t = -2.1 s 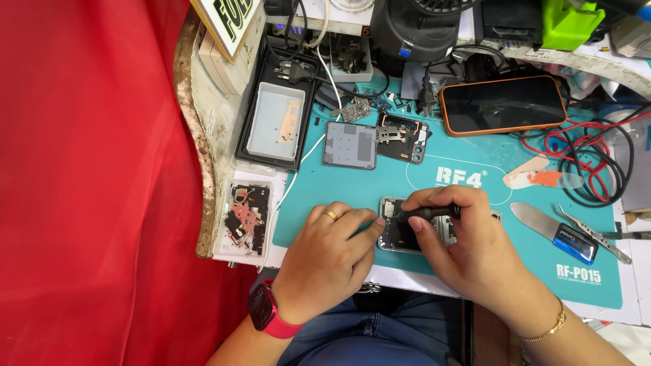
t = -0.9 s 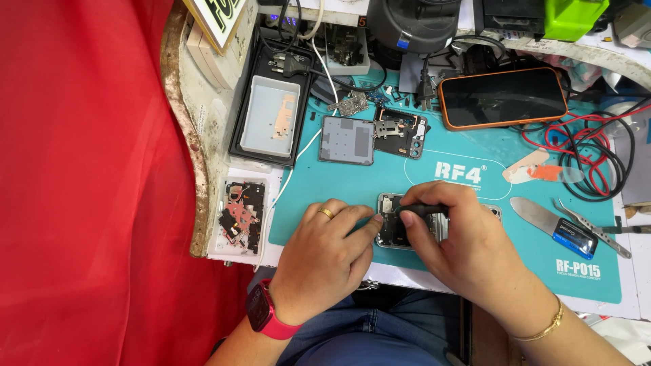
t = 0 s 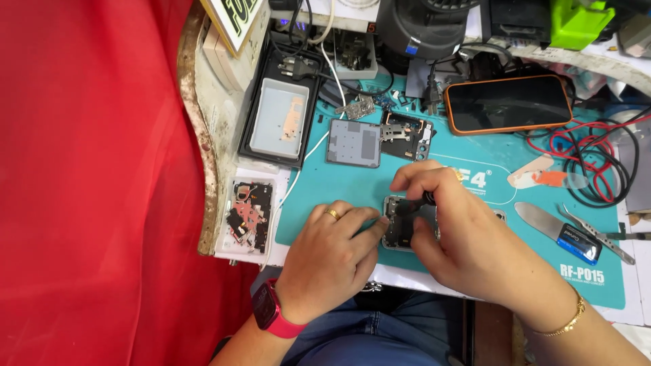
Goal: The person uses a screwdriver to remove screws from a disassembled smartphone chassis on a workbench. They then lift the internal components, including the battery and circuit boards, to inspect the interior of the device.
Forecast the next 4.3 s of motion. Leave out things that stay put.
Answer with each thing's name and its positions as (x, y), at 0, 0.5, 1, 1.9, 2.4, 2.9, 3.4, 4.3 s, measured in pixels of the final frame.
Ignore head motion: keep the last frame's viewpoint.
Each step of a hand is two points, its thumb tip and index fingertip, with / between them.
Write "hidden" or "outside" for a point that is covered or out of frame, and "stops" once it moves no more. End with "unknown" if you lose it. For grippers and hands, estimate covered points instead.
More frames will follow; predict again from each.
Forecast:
black precision screwdriver: (412, 204) (418, 206) (470, 205) (442, 180) (417, 186) (414, 191) (424, 186) (477, 190)
left hand: (375, 238)/(386, 222) (377, 237)/(387, 222) (397, 227)/(397, 211) (343, 195)/(345, 193) (396, 232)/(384, 200) (396, 231)/(386, 202) (396, 232)/(385, 201) (395, 214)/(394, 218)
right hand: (427, 222)/(415, 202) (424, 224)/(419, 201) (448, 217)/(476, 202) (427, 190)/(440, 164) (406, 197)/(409, 181) (400, 208)/(412, 189) (422, 203)/(420, 178) (458, 204)/(490, 177)

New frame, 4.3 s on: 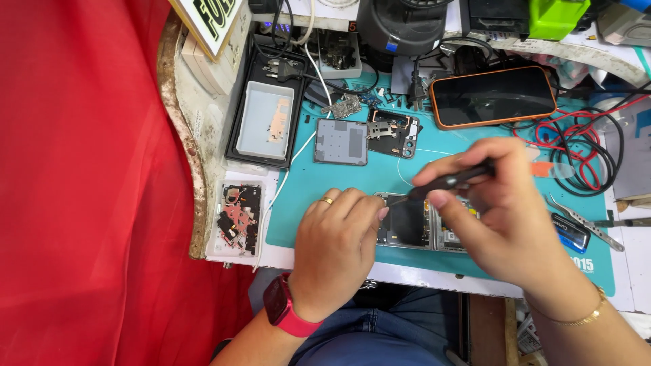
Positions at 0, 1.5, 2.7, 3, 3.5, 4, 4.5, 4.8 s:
black precision screwdriver: (448, 181) (566, 189) (582, 201) stops
opened flip smartphone chassis: (432, 223) (434, 226) (432, 211) (431, 211) (429, 211) (429, 209) (457, 204) (429, 198)
black flat coil and speaker cover: (404, 221) (416, 232) (422, 239) (421, 238) (421, 238) (419, 231) (454, 243) (428, 235)
left hand: (379, 209)/(378, 213) (418, 263)/(430, 192) (427, 247)/(422, 198) (427, 245)/(420, 197) (429, 249)/(418, 196) (433, 249)/(412, 186) (434, 220)/(437, 201) (399, 169)/(456, 175)
right hand: (437, 196)/(466, 168) (588, 221)/(570, 199) (435, 235)/(440, 232) (435, 235)/(438, 229) (450, 237)/(442, 226) (441, 232)/(441, 221) (476, 248)/(479, 207) (450, 235)/(447, 203)

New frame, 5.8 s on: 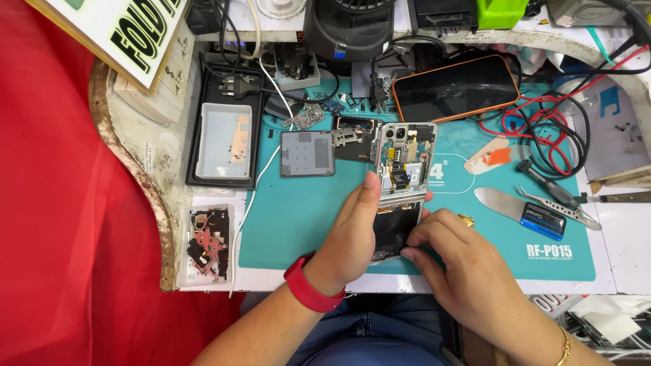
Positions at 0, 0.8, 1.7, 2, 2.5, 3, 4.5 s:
opened flip smartphone chassis: (400, 198) (394, 197) (391, 195) (389, 199) (390, 199) (419, 208) (419, 205)
black flat coil and speaker cover: (395, 231) (391, 233) (390, 234) (388, 238) (409, 227) (419, 258) (418, 257)
left hand: (370, 172)/(422, 188) (359, 171)/(415, 183) (356, 167)/(415, 185) (355, 167)/(416, 198) (354, 172)/(422, 201) (386, 238)/(431, 181) (392, 228)/(432, 184)
right hand: (408, 250)/(411, 249) (413, 258)/(407, 248) (420, 255)/(413, 248) (416, 264)/(412, 252) (457, 242)/(443, 235) (427, 228)/(418, 237) (420, 226)/(415, 226)

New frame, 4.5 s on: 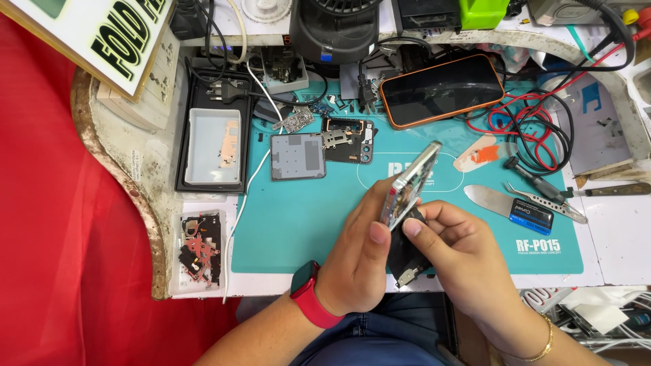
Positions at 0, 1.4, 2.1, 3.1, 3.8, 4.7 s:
opened flip smartphone chassis: (404, 203) (301, 212) (355, 200) (451, 199) (451, 200) (442, 178)
black flat coil and speaker cover: (408, 254) (472, 208) (303, 153) stops
left hand: (377, 227)/(417, 182) (250, 223)/(315, 176) (391, 233)/(328, 151) (454, 237)/(438, 149) (450, 234)/(436, 148) (459, 212)/(413, 135)
right hand: (408, 224)/(404, 224) (482, 194)/(479, 192) (445, 137)/(432, 101) (489, 242)/(476, 172) (487, 244)/(467, 175) (481, 279)/(456, 207)

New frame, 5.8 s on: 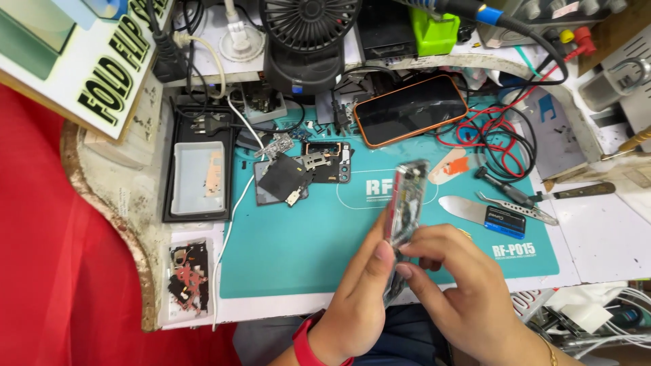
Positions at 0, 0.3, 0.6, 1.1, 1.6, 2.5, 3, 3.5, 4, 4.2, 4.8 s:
opened flip smartphone chassis: (403, 236) (408, 246) (406, 254) (409, 258) (331, 237) (358, 280) (351, 283) (366, 279) (335, 276) (340, 275) (309, 260)
left hand: (384, 243)/(405, 185) (390, 241)/(411, 205) (379, 246)/(415, 220) (395, 252)/(417, 215) (295, 256)/(321, 194) (366, 289)/(359, 239) (360, 295)/(334, 238) (374, 299)/(364, 238) (335, 300)/(294, 241) (357, 299)/(304, 242) (267, 246)/(308, 224)
right hand: (403, 268)/(402, 253) (420, 262)/(419, 256) (451, 226)/(450, 220) (440, 230)/(445, 233) (402, 270)/(394, 260) (397, 270)/(400, 267) (394, 274)/(383, 255) (397, 267)/(403, 268) (394, 279)/(378, 263) (396, 279)/(382, 262) (422, 286)/(417, 243)

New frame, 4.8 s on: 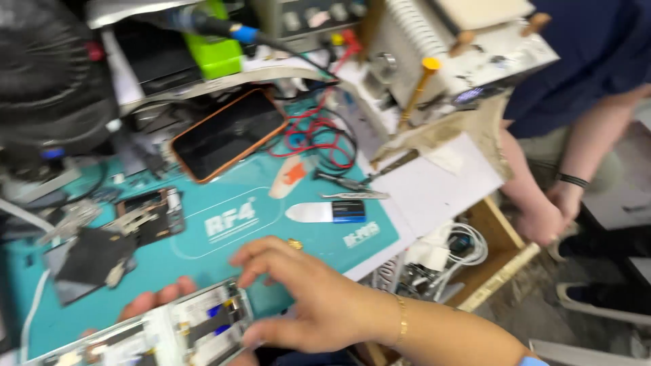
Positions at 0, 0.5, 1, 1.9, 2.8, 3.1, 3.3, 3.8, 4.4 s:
black precision screwdriver: (340, 181) (340, 181) (345, 181) (358, 181) (288, 237) (291, 239) (273, 244) (267, 239) (278, 237)
opened flip smartphone chassis: (163, 336) (209, 298) (224, 273) (209, 291) (208, 288) (206, 289) (206, 291) (197, 299) (208, 290)
left hand: (97, 346)/(146, 296) (63, 342)/(69, 281) (236, 311)/(192, 251) (252, 277)/(228, 277) (223, 283)/(232, 260) (221, 283)/(229, 260) (220, 286)/(228, 262) (228, 262)/(230, 247) (241, 256)/(246, 259)
right hand: (250, 336)/(244, 287) (274, 317)/(259, 272) (286, 286)/(264, 234) (352, 191)/(348, 181) (285, 248)/(289, 219) (271, 256)/(285, 239) (274, 257)/(267, 234) (283, 259)/(256, 230) (277, 252)/(273, 221)

